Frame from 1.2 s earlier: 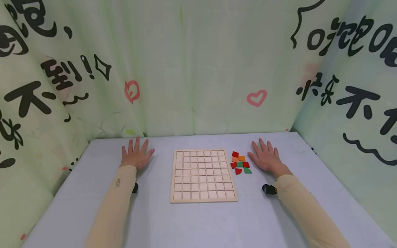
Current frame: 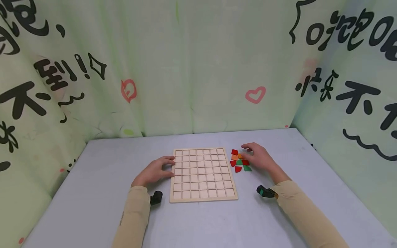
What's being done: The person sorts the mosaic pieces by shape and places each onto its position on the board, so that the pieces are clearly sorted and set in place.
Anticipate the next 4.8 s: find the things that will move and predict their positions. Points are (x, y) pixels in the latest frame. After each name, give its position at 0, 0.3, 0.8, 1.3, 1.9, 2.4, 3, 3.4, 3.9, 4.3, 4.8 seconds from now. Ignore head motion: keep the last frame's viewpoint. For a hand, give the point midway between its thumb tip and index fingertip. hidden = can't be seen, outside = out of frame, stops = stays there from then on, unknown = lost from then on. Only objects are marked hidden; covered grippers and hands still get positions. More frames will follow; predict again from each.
red square tile: (234, 152) (234, 152) (234, 151) (233, 149) (233, 148) (226, 145) (206, 155) (200, 159) (195, 163) stops
right hand: (245, 150) (243, 152) (239, 151) (238, 149) (237, 148) (230, 145) (210, 154) (204, 158) (199, 161) stops

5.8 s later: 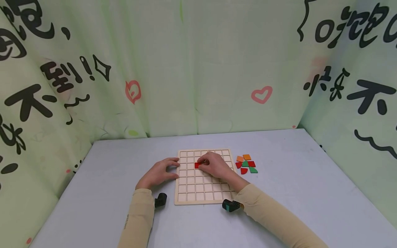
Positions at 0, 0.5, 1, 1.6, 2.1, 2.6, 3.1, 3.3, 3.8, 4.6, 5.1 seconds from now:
right hand: (204, 164) (204, 164) (210, 156) (230, 154) (250, 154) (252, 156) (249, 155) (249, 155) (248, 155) (247, 154) (247, 150)

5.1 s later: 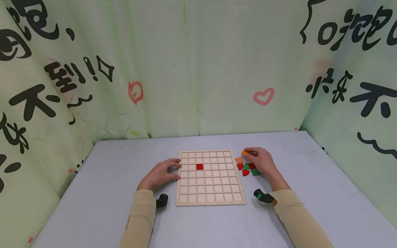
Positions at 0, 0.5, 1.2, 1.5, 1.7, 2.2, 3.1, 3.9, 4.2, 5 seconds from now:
yellow-orange square tile: (245, 154) (240, 152) (223, 155) (217, 159) (214, 161) (209, 166) stops
right hand: (249, 152) (245, 151) (227, 155) (221, 158) (219, 160) (214, 164) (213, 164) (213, 165) (213, 164) (220, 157)

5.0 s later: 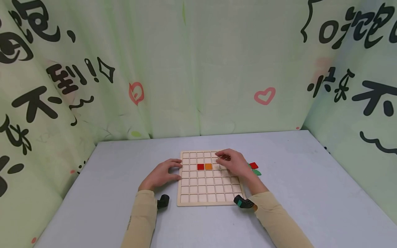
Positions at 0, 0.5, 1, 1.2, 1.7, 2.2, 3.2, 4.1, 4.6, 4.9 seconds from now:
orange square tile: (240, 160) (240, 160) (240, 160) (240, 160) (240, 160) (240, 158) (242, 156) (231, 158) (219, 165) (216, 166)
right hand: (221, 157) (243, 150) (251, 152) (250, 153) (245, 158) (246, 156) (246, 157) (234, 157) (222, 164) (220, 164)

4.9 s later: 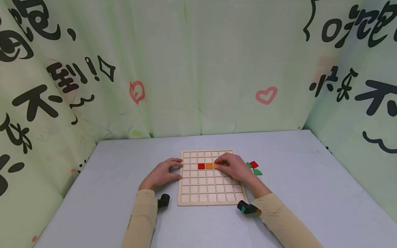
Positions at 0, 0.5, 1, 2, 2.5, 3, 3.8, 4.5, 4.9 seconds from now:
right hand: (221, 163) (220, 164) (221, 164) (221, 164) (224, 164) (226, 162) (250, 158) (264, 164) (260, 162)

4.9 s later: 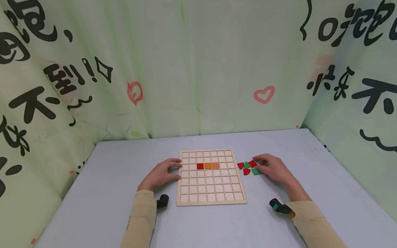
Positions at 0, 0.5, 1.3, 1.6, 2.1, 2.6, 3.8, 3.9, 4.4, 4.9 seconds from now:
red square tile: (252, 164) (255, 164) (254, 161) (253, 157) (245, 157) (234, 159) (223, 165) stops
right hand: (258, 162) (260, 162) (258, 160) (256, 157) (249, 157) (238, 158) (227, 164) stops

